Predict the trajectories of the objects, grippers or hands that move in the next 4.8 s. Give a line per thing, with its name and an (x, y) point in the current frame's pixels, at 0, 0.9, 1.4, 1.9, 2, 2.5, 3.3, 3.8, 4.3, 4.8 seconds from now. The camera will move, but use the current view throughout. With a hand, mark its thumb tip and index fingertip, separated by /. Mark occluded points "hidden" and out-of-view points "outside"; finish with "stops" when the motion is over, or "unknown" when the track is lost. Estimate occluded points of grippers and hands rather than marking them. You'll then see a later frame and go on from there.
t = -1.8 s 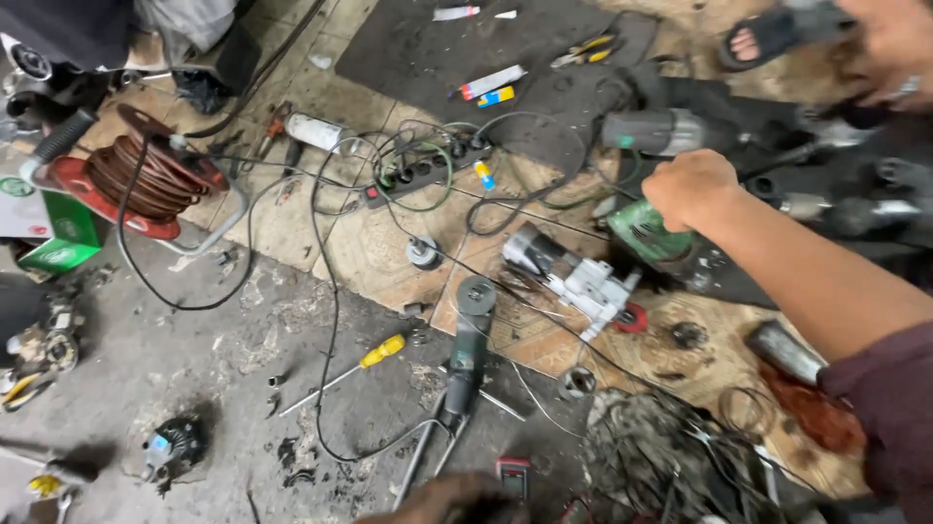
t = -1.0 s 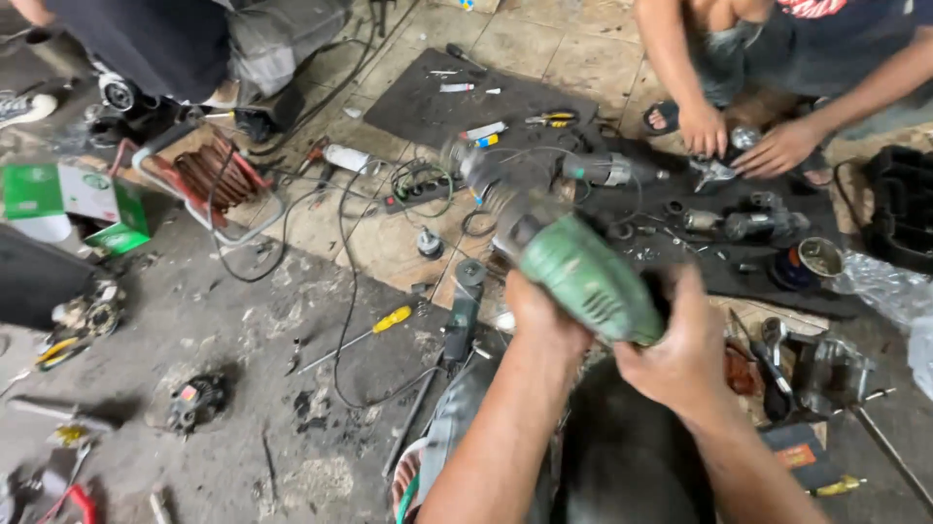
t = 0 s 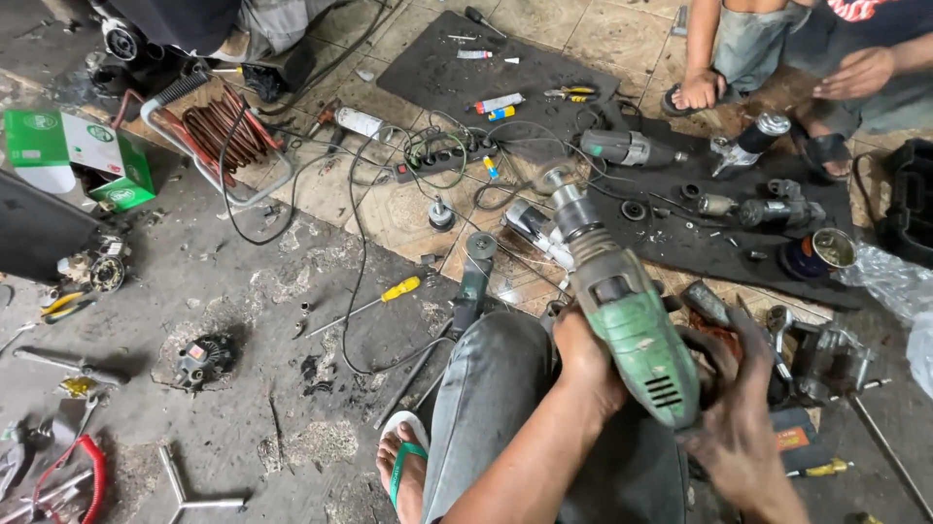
green electric drill with wire wheel: (624, 309) (700, 422) (681, 420) (668, 410) (666, 412) (661, 412) stops
left hand: (603, 298)/(644, 285) (542, 335)/(550, 337) (538, 336)/(549, 333) (540, 333)/(537, 344) (538, 332)/(538, 343) (539, 335)/(541, 344) (539, 333)/(541, 343) stops
right hand: (660, 428)/(718, 322) (686, 445)/(695, 365) (650, 443)/(645, 375) (624, 422)/(638, 374) (624, 420)/(635, 374) (621, 420)/(631, 379) (617, 425)/(630, 377) stops

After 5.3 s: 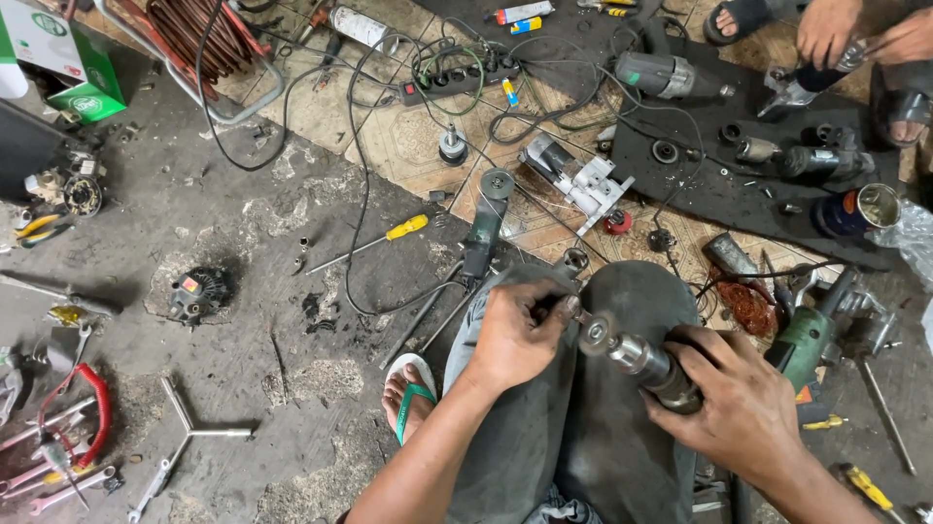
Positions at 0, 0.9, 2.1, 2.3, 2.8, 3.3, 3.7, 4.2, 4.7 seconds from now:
small copper contact piece: (579, 313) (574, 309) (560, 305) (574, 308) (576, 311) (559, 299) (563, 295) (574, 310) (566, 302)
left hand: (568, 303)/(579, 300) (569, 303)/(576, 303) (562, 303)/(568, 303) (563, 315)/(567, 298) (567, 313)/(565, 301) (560, 298)/(561, 281) (544, 297)/(563, 275) (547, 323)/(573, 283) (539, 307)/(566, 278)

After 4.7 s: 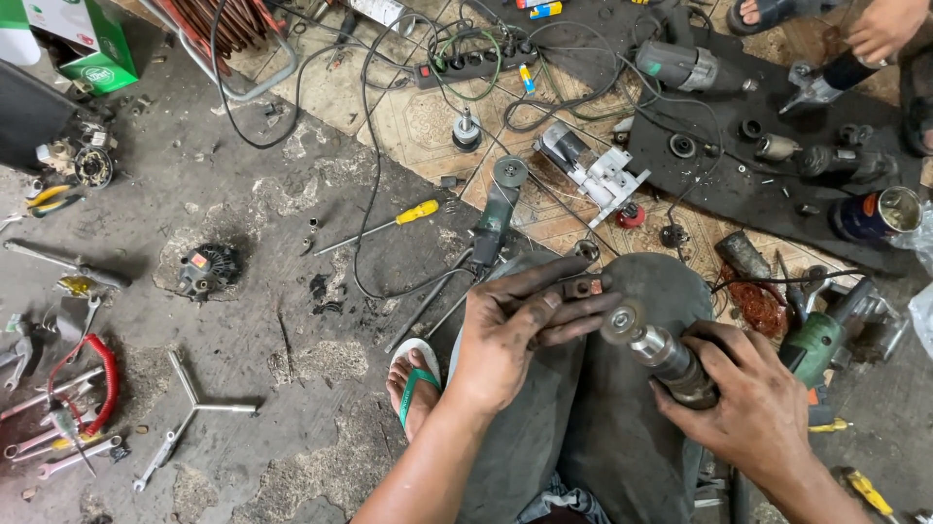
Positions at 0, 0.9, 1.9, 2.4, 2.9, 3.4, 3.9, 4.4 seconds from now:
small copper contact piece: (585, 288) (584, 305) (583, 303) (585, 308) stops
left hand: (558, 292)/(585, 264) (582, 293)/(583, 296) (578, 292)/(579, 295) (579, 313)/(580, 299) (585, 308)/(589, 311) (574, 307)/(591, 299) (575, 308)/(582, 310) (581, 304)/(587, 308)

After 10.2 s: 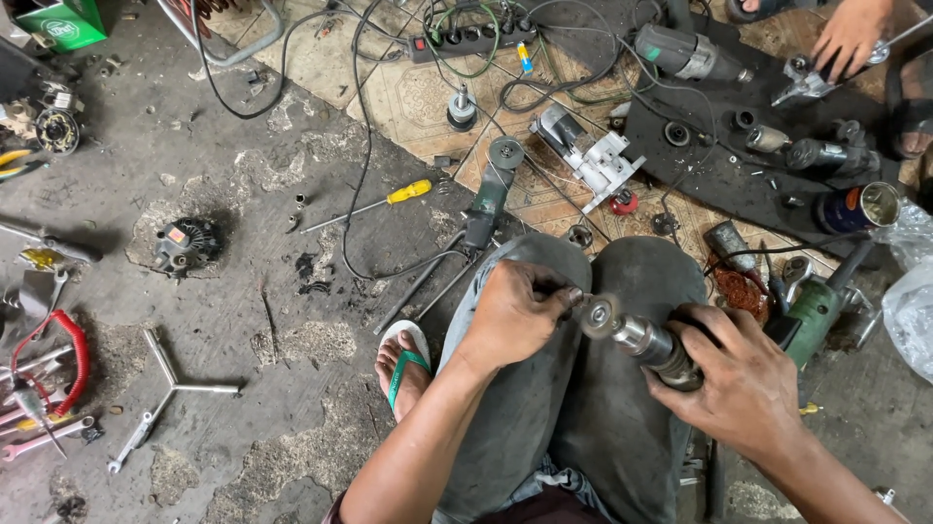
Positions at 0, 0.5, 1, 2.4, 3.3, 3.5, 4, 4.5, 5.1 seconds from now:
left hand: (574, 292)/(577, 303) (573, 294)/(574, 308) (575, 296)/(574, 315) (571, 293)/(572, 314) (570, 303)/(545, 323) (569, 303)/(541, 320) (572, 296)/(560, 322) (573, 297)/(572, 320) (574, 302)/(565, 329)

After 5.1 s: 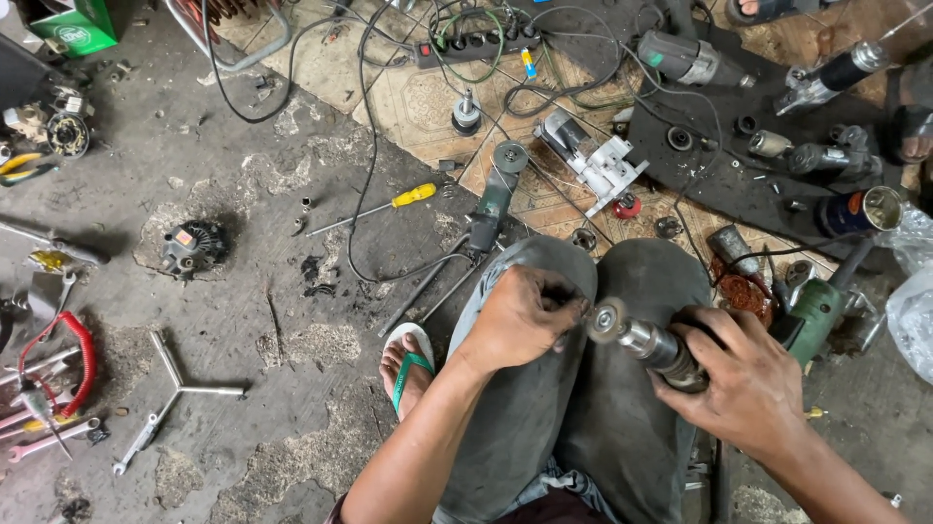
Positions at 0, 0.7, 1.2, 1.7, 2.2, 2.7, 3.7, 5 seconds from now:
small copper contact piece: (586, 309) (588, 313) (587, 308) (589, 304) (595, 299) (587, 299) (568, 294) (587, 313)
left hand: (581, 303)/(573, 329) (580, 303)/(575, 326) (579, 298)/(587, 315) (585, 297)/(586, 319) (582, 291)/(596, 294) (583, 293)/(587, 309) (568, 301)/(575, 287) (584, 306)/(581, 307)

